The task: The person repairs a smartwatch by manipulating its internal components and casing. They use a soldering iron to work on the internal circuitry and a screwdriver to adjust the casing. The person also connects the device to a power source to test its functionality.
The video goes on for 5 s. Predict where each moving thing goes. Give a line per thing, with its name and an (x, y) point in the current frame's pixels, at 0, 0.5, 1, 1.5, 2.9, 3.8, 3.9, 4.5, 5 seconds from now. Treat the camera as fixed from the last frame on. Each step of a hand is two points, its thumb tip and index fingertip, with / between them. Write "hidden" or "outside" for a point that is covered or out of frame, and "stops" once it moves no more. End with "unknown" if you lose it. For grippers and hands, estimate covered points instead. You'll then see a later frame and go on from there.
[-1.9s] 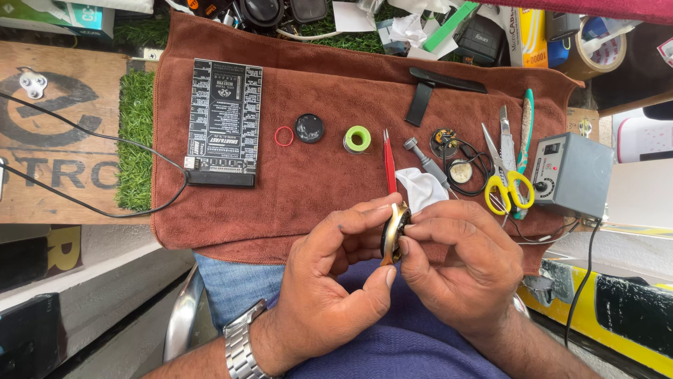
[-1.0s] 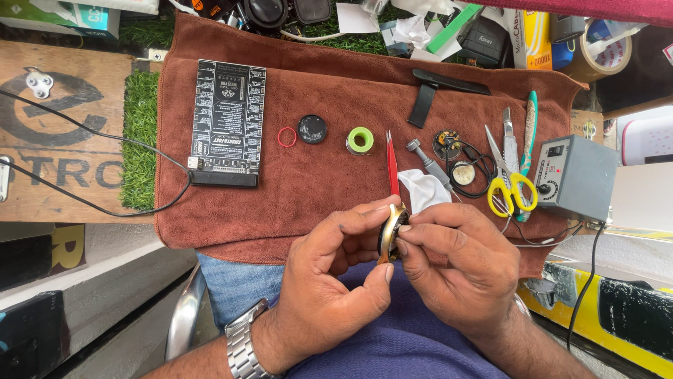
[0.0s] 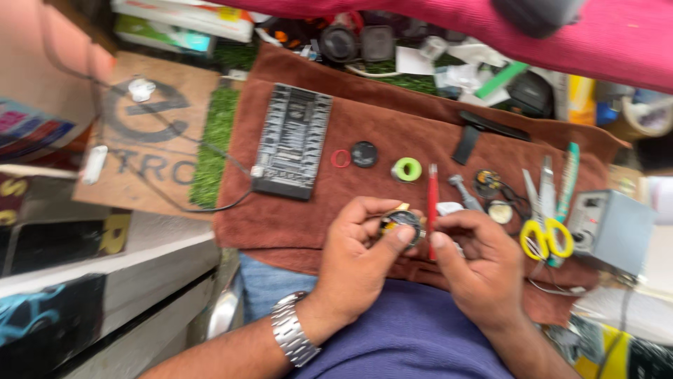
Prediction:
gold round smartwatch body: (402, 227) (379, 222) (373, 222) (380, 232) (368, 207) (399, 216) (403, 219) (418, 230) (425, 240)
black smartwatch back cover with flex cable: (487, 183) (487, 183) (487, 183) (487, 183) (481, 179) (512, 188) (501, 205) (465, 237) (435, 244)
left hand: (406, 229)/(402, 207) (395, 238)/(376, 201) (400, 239)/(383, 197) (409, 246)/(390, 209) (363, 215)/(362, 182) (399, 245)/(394, 177) (401, 246)/(398, 180) (413, 261)/(418, 197) (430, 273)/(440, 220)
right hand: (437, 241)/(438, 224) (426, 231)/(426, 218) (411, 242)/(410, 234) (408, 244)/(406, 234) (469, 196)/(484, 162) (531, 200)/(514, 193) (522, 215)/(487, 201) (444, 271)/(472, 212) (430, 265)/(451, 233)

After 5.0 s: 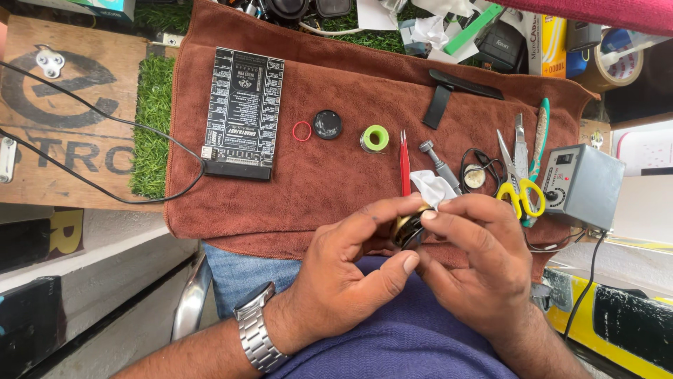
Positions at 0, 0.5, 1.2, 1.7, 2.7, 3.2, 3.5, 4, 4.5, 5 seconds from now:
gold round smartwatch body: (404, 226) (412, 230) (404, 229) (403, 229) (408, 236) (409, 235) (408, 240) (405, 239) (410, 245) (412, 246)
black smartwatch back cover with flex cable: (414, 232) (419, 236) (409, 250) (404, 247) (403, 253) (402, 257) (402, 259) (401, 260) (402, 259) (406, 263)
left hand: (411, 262)/(419, 203) (405, 266)/(416, 214) (393, 258)/(389, 232) (393, 258)/(389, 238) (395, 258)/(403, 221) (397, 259)/(399, 229) (394, 259)/(397, 229) (392, 260)/(391, 230) (390, 268)/(396, 237) (395, 267)/(399, 239)
right hand: (413, 248)/(432, 215) (401, 257)/(437, 224) (408, 260)/(427, 239) (403, 260)/(429, 238) (405, 258)/(424, 252) (405, 257)/(425, 254) (407, 259)/(424, 259) (412, 261)/(423, 259) (406, 263)/(468, 270) (408, 262)/(463, 275)

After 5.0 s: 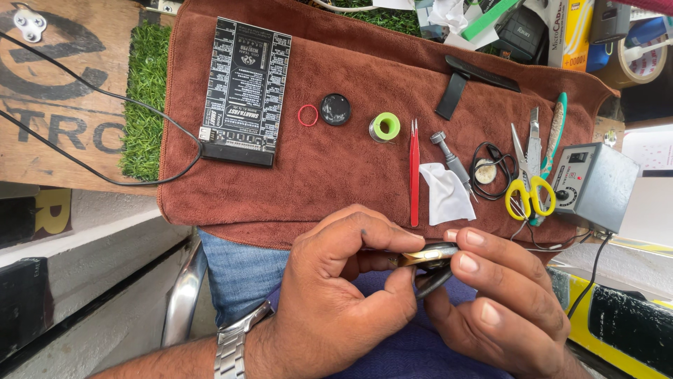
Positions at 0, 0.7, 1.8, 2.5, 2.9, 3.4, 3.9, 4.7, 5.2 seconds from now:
gold round smartwatch body: (430, 254) (443, 268) (450, 273) (452, 274) (449, 268) (450, 266) (453, 272) stops
black smartwatch back cover with flex cable: (432, 280) (443, 296) (450, 301) (451, 304) (450, 304) (452, 301) (451, 306) stops
left hand: (411, 277)/(417, 246) (411, 287)/(421, 260) (421, 295)/(427, 267) (419, 293)/(429, 270) (415, 284)/(427, 260) (423, 292)/(431, 261) (420, 288)/(428, 262) (424, 295)/(428, 267) (427, 292)/(431, 263)
right hand: (421, 268)/(490, 292) (422, 293)/(464, 300) (451, 281)/(507, 315) (434, 287)/(466, 301) (431, 290)/(470, 301) (421, 278)/(465, 293) (439, 313)/(468, 308) (434, 314)/(463, 309) (435, 286)/(478, 306)

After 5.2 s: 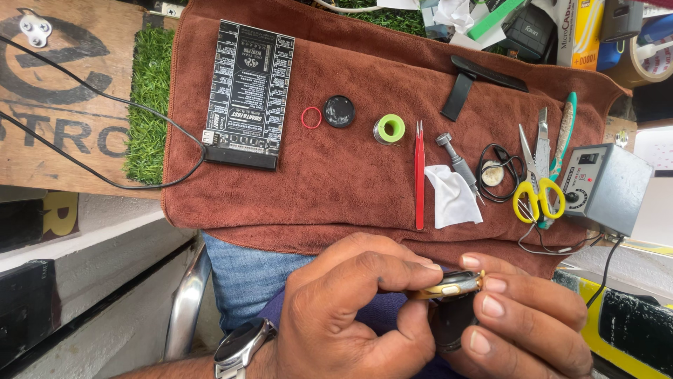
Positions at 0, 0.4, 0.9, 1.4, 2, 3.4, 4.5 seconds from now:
gold round smartwatch body: (451, 285) (448, 283) (449, 283) (451, 288) (443, 281) (446, 272) (460, 295)
black smartwatch back cover with flex cable: (453, 320) (448, 318) (448, 316) (451, 326) (444, 318) (448, 311) (461, 335)
left hand: (422, 303)/(425, 275) (413, 300)/(415, 280) (422, 300)/(425, 275) (415, 303)/(416, 286) (411, 300)/(410, 278) (418, 299)/(431, 258) (425, 317)/(444, 283)
right hand: (434, 296)/(477, 317) (428, 316)/(465, 322) (438, 327)/(465, 318) (427, 314)/(476, 323) (427, 324)/(459, 319) (417, 303)/(467, 311) (464, 308)/(510, 317)

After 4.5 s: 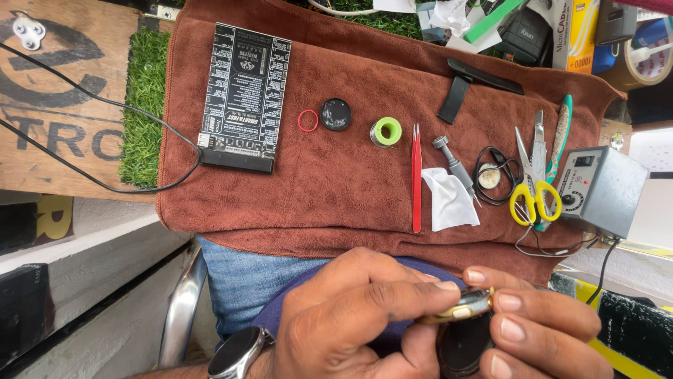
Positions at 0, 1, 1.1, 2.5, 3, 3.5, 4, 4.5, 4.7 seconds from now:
gold round smartwatch body: (463, 305) (357, 195) (357, 195) (357, 195) (365, 183) (438, 234) outside hidden hidden
black smartwatch back cover with flex cable: (463, 344) (478, 321) (476, 321) (475, 312) (466, 264) (480, 270) outside outside outside
left hand: (427, 327)/(446, 293) outside/(454, 290) (473, 369)/(453, 287) (460, 329)/(452, 280) (362, 209)/(360, 156) (442, 265)/(429, 189) outside unknown
right hand: (465, 318)/(512, 326) (437, 331)/(520, 313) (431, 322)/(519, 315) (426, 307)/(518, 316) (464, 291)/(475, 233) (465, 296)/(503, 230) outside unknown

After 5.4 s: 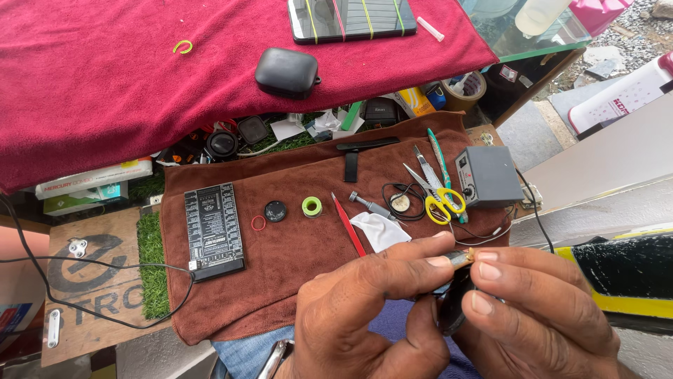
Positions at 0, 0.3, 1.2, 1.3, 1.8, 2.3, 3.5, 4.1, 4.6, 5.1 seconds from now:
gold round smartwatch body: (454, 265) (459, 266) (479, 265) (481, 265) (483, 271) (482, 274) (483, 272) (481, 283) (483, 282) (477, 284)
black smartwatch back cover with flex cable: (453, 305) (455, 310) (468, 313) (471, 313) (475, 318) (473, 322) (470, 320) (472, 328) stops
left hand: (427, 300)/(441, 270) (428, 295)/(452, 268) (446, 279)/(444, 271) (444, 283)/(445, 271) (447, 299)/(445, 282) (446, 299)/(443, 278) (445, 290)/(447, 276) (451, 299)/(437, 287) (456, 295)/(443, 293) (446, 301)/(434, 292)
right hand: (450, 294)/(471, 297) (447, 290)/(475, 297) (471, 316)/(489, 309) (472, 320)/(489, 311) (470, 319)/(492, 312) (472, 324)/(495, 318) (473, 320)/(492, 321) (478, 326)/(499, 327) (485, 320)/(511, 324) (471, 328)/(504, 329)

